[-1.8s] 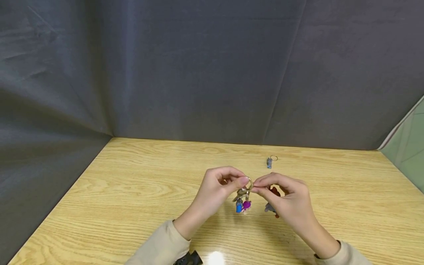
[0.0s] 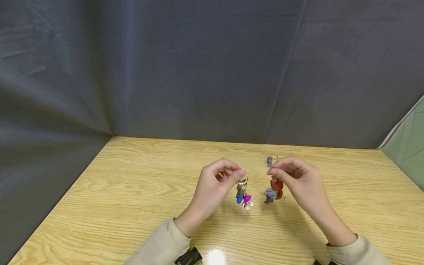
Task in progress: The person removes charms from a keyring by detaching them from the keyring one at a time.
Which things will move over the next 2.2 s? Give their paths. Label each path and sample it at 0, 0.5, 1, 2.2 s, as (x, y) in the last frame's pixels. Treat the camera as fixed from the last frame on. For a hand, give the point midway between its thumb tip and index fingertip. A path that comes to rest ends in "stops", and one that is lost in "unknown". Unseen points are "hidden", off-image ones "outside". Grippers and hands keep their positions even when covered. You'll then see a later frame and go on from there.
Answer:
red and green cartoon figure charm: (274, 191) (293, 175) (306, 172) (293, 161)
right hand: (276, 171) (300, 155) (314, 152) (292, 141)

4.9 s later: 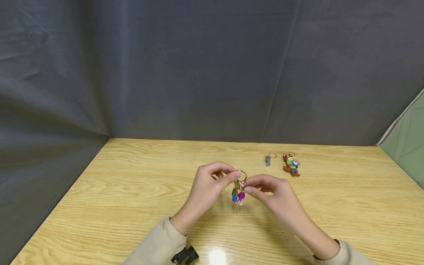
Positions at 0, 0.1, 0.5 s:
right hand: (249, 186) (250, 186) (255, 180)

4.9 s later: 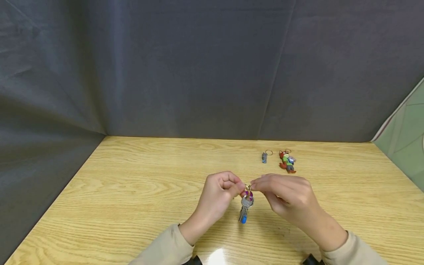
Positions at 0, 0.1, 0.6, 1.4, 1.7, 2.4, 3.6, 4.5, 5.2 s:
gold keyring with key and blue charm: (246, 202) (246, 202) (248, 203) (244, 199) (243, 197) (247, 195) (240, 191) stops
right hand: (262, 187) (262, 188) (262, 189) (254, 195) (255, 191) (258, 180) (255, 183) stops

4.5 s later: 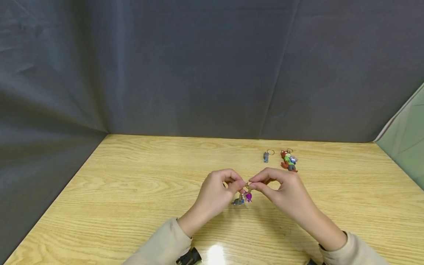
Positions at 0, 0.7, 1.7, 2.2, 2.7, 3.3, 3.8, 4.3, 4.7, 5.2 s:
purple figure charm: (248, 197) (251, 198) (247, 197) (255, 198) (251, 201) (256, 196) (251, 195) (253, 198) (252, 196) (267, 186)
left hand: (250, 185) (249, 181) (246, 182) (255, 183) (247, 180) (253, 181) (252, 179) (253, 181) (249, 175) (245, 172)
right hand: (256, 186) (257, 184) (255, 188) (258, 181) (256, 189) (261, 180) (257, 183) (257, 186) (259, 183) (276, 172)

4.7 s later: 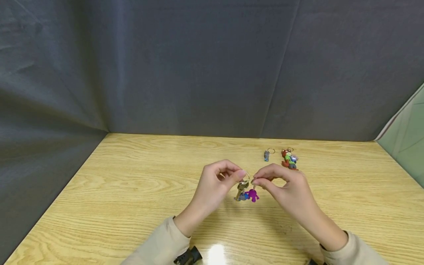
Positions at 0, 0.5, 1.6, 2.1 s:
purple figure charm: (253, 195) (268, 185) (309, 168) (308, 164)
right hand: (260, 181) (277, 171) (320, 151) (310, 150)

